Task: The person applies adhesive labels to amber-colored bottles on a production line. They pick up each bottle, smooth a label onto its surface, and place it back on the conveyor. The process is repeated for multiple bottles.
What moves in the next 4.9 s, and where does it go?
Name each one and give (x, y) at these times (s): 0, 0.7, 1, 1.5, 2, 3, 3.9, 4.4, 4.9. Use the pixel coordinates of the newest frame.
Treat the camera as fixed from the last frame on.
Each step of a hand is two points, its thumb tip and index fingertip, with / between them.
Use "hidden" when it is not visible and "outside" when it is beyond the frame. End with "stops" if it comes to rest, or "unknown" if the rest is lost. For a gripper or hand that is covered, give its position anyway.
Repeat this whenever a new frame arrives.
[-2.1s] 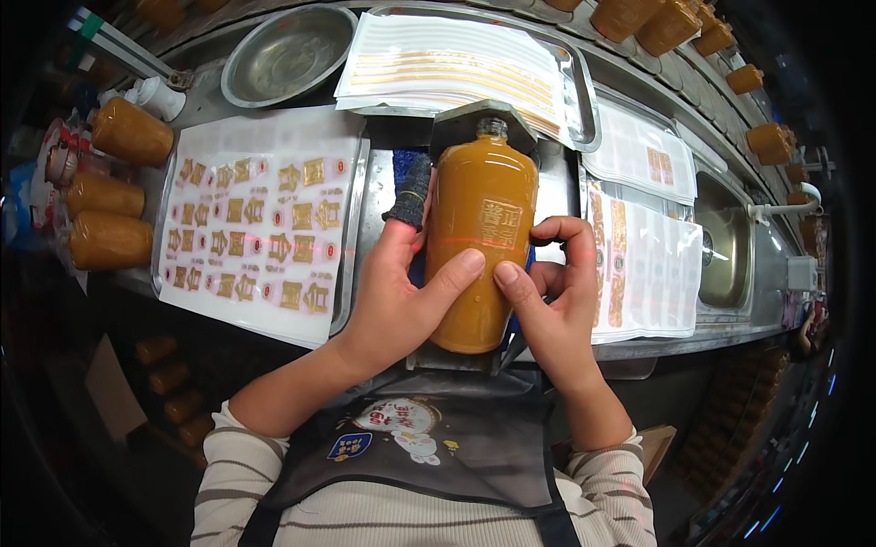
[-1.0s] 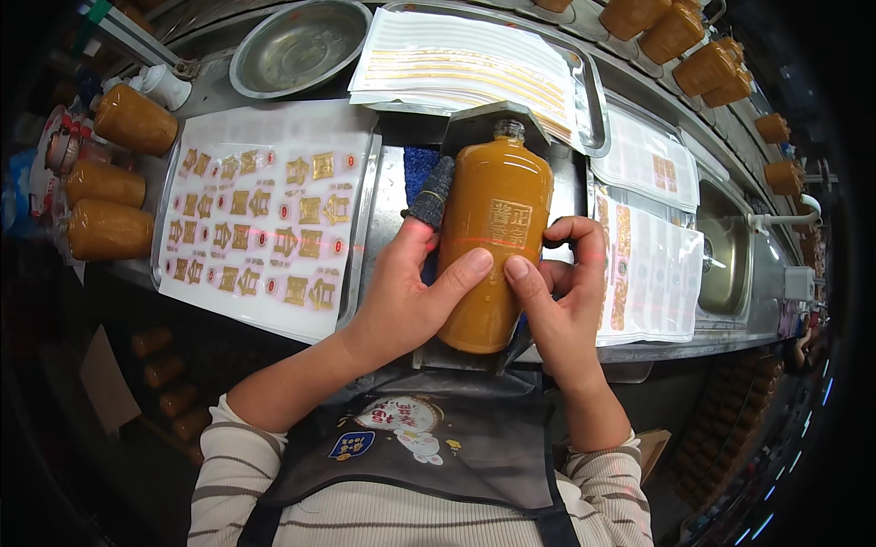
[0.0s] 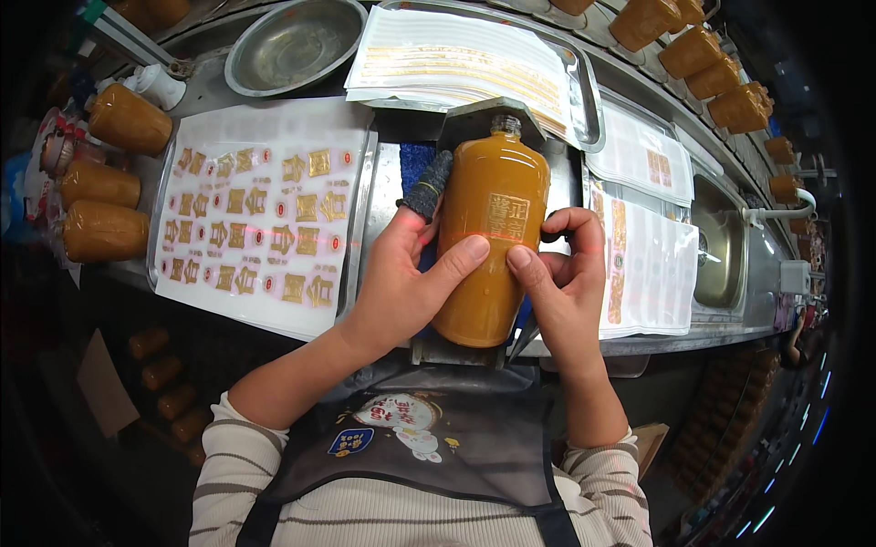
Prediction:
dark blue squeegee: (527, 328) (521, 323) (524, 318) (533, 302) (552, 258) (538, 200) (496, 289) (542, 217) (540, 284)
left hand: (483, 237)/(465, 201) (486, 239)/(471, 206) (484, 245)/(466, 195) (487, 243)/(455, 237) (486, 279)/(460, 198) (432, 254)/(448, 198) (445, 243)/(445, 212) (440, 122)/(441, 147) (506, 112)/(462, 134)
right hand: (512, 248)/(546, 226) (514, 238)/(543, 225) (517, 235)/(546, 224) (534, 203)/(550, 212) (537, 270)/(558, 231) (500, 292)/(503, 293) (483, 296)/(499, 266) (558, 208)/(576, 186) (480, 333)/(538, 257)

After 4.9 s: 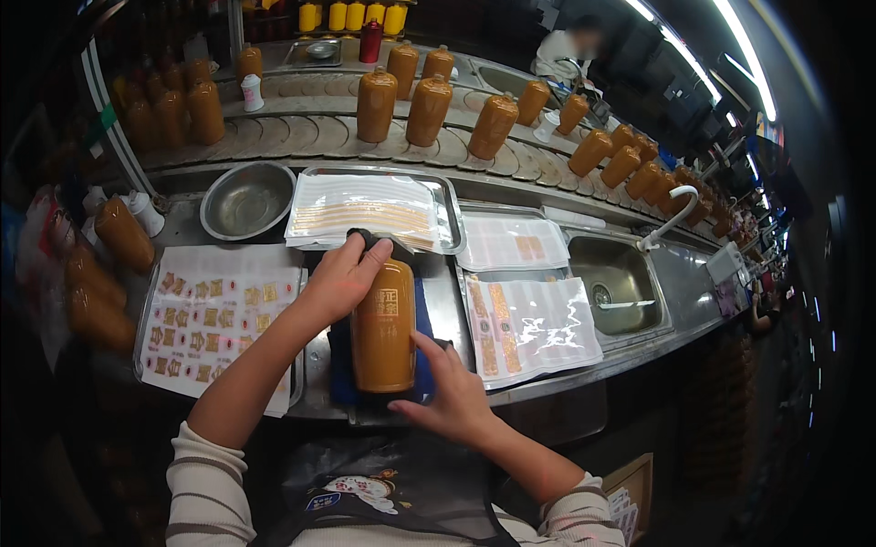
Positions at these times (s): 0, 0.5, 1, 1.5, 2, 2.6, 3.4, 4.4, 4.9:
amber bottle with square gold emblem: (385, 323) (294, 421) outside outside hidden hidden hidden hidden hidden
dark blue squeegee: (435, 350) (392, 404) (276, 443) (332, 390) (324, 315) (336, 299) (327, 384) (458, 366) (471, 339)
amber bottle: (125, 235) (125, 235) (125, 235) (125, 235) (125, 235) (125, 235) (125, 235) (125, 235) (95, 242)
left hand: (385, 241)/(365, 262) (252, 344)/(253, 343) unknown
right hand: (403, 398)/(426, 330) (386, 450)/(354, 400) (283, 471)/(254, 412) (286, 376)/(285, 384) (296, 307)/(310, 318) (316, 289)/(322, 295) (291, 369)/(285, 370) (434, 317)/(410, 307) (451, 308)/(437, 297)

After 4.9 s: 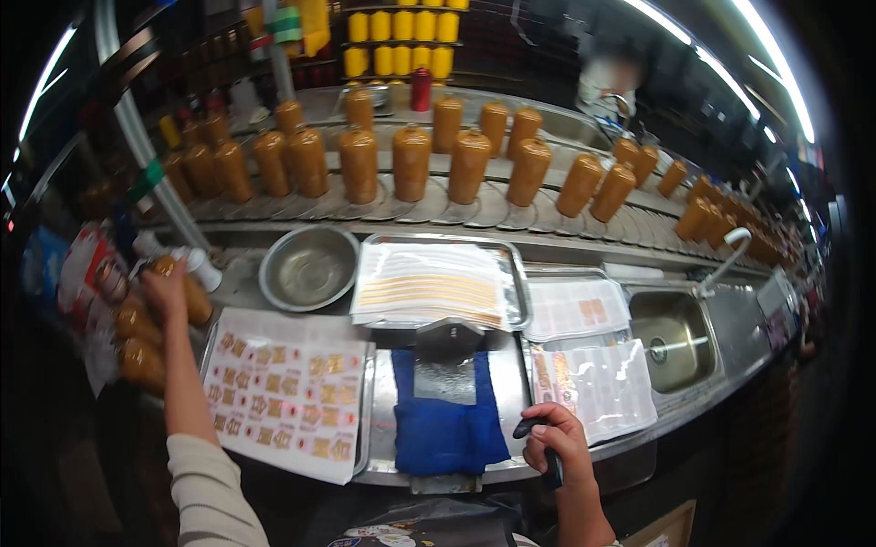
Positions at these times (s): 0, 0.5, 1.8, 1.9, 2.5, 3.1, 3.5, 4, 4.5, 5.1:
dark blue squeegee: (550, 462) (489, 412) (509, 396) (522, 404) (511, 409) (545, 350) (524, 353) (520, 354) (537, 361) (536, 381)
amber bottle: (182, 291) (184, 311) (154, 309) stops
amber bottle: hidden hidden (347, 178) (356, 182) (384, 185) (214, 232) (122, 332) (134, 343) (126, 356) (126, 356)
amber bottle: hidden hidden hidden hidden hidden (195, 173) (195, 173) (195, 173) (267, 178) (311, 174)
left hand: (184, 262)/(155, 276) (162, 287)/(145, 274) (352, 139)/(321, 145) (364, 143)/(340, 148) (383, 147)/(377, 152) (180, 184)/(179, 190) (98, 286)/(96, 302) (107, 298)/(93, 318) (271, 144)/(241, 154) (319, 133)/(300, 143)
right hand: (536, 430)/(524, 417) (481, 423)/(476, 404) (495, 374)/(493, 361) (504, 377)/(503, 365) (495, 380)/(493, 369) (529, 322)/(524, 308) (497, 318)/(491, 306) (492, 319)/(486, 307) (514, 332)/(511, 320) (517, 353)/(515, 344)

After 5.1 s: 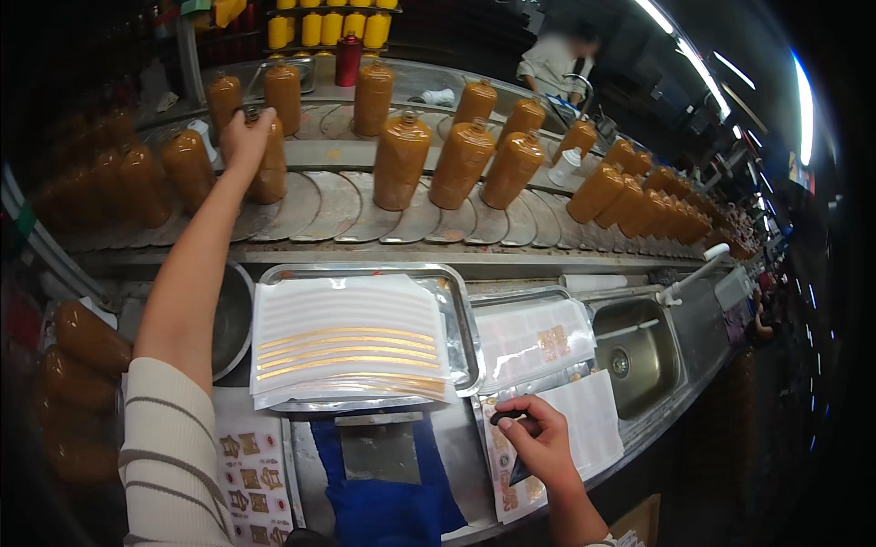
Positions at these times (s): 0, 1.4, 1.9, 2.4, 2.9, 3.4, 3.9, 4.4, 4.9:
dark blue squeegee: (520, 459) (504, 467) (498, 489) (492, 513) hidden hidden hidden (479, 491) (470, 486)
amber bottle: (266, 161) (419, 189) (419, 189) (419, 189) (419, 189) hidden hidden hidden hidden
amber bottle: (189, 167) (296, 182) (385, 511) (417, 501) (419, 492) (411, 476) (411, 480) (412, 482) (406, 476)
clear label with gold characters and red logo: hidden hidden (230, 476) (230, 476) (229, 443) (230, 413) (200, 369) (215, 351) (329, 502)
left hand: (278, 109)/(257, 120) (302, 121)/(295, 134) (354, 430)/(360, 420) (443, 458)/(385, 436) (269, 451)/(246, 428) (241, 404)/(232, 401) (202, 338)/(191, 346) (205, 333)/(195, 334) (355, 479)/(347, 443)
right hand: (503, 422)/(502, 410) (503, 425)/(508, 400) outside/(428, 499) outside/(473, 486) outside/(468, 479) (433, 537)/(452, 461) (436, 537)/(455, 465) (452, 545)/(452, 479) (460, 540)/(439, 473)

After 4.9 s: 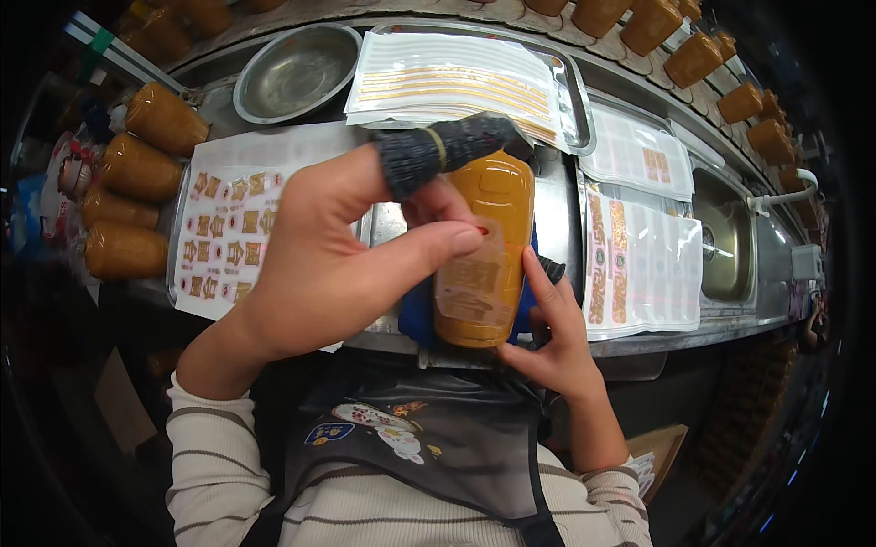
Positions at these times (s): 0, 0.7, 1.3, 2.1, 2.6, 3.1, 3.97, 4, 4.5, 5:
dark blue squeegee: (545, 284) (530, 320) (532, 328) (527, 331) (522, 335) (521, 337) (528, 292) (528, 292) (531, 289) (516, 347)
clear label with gold characters and red logo: (474, 278) (494, 240) (496, 248) (503, 267) (502, 284) (494, 291) (491, 281) (492, 281) (492, 289) (490, 280)
left hand: (458, 238)/(463, 189) (505, 187)/(497, 169) (508, 191)/(502, 175) (506, 194)/(511, 154) (503, 205)/(509, 169) (505, 192)/(495, 181) (488, 205)/(485, 167) (488, 205)/(485, 167) (492, 205)/(484, 166) (481, 285)/(451, 238)
right hand: (508, 339)/(523, 255) (511, 263)/(541, 205) (521, 258)/(544, 203) (515, 267)/(543, 210) (513, 273)/(541, 215) (512, 276)/(542, 217) (515, 206)/(530, 176) (516, 206)/(530, 176) (517, 202)/(526, 174) (501, 282)/(544, 212)

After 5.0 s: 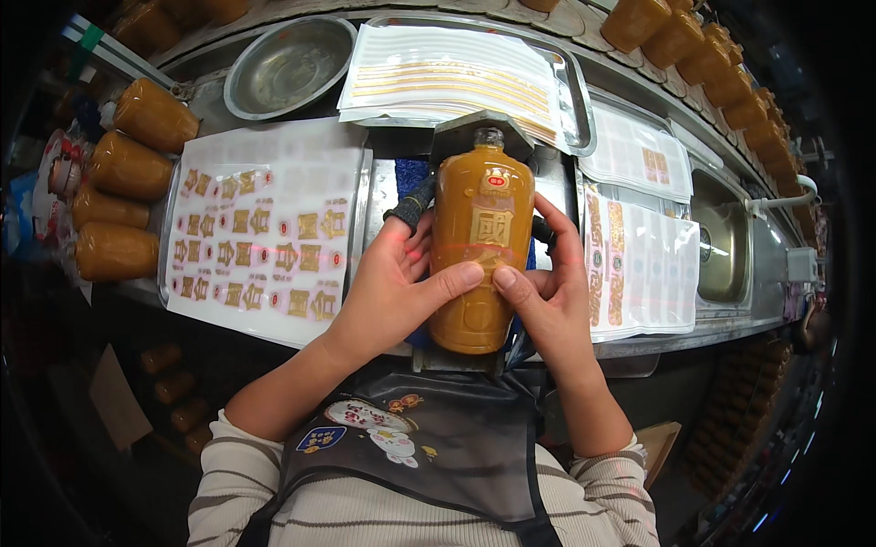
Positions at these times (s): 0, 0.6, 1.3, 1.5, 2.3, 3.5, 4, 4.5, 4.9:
dark blue squeegee: (519, 342) (523, 340) (519, 342) (516, 345) (515, 339) (514, 322) (519, 301) (559, 285) (524, 268)
left hand: (478, 268)/(444, 228) (479, 271)/(444, 221) (475, 271)/(441, 213) (474, 275)/(441, 211) (475, 265)/(445, 211) (474, 222)/(446, 202) (488, 203)/(458, 169) (489, 245)/(456, 199) (484, 286)/(444, 227)
right hand: (498, 268)/(538, 199) (509, 264)/(539, 199) (509, 263)/(538, 198) (502, 272)/(536, 202) (505, 258)/(536, 196) (505, 226)/(534, 191) (509, 208)/(534, 184) (577, 214)/(560, 208) (512, 260)/(531, 231)

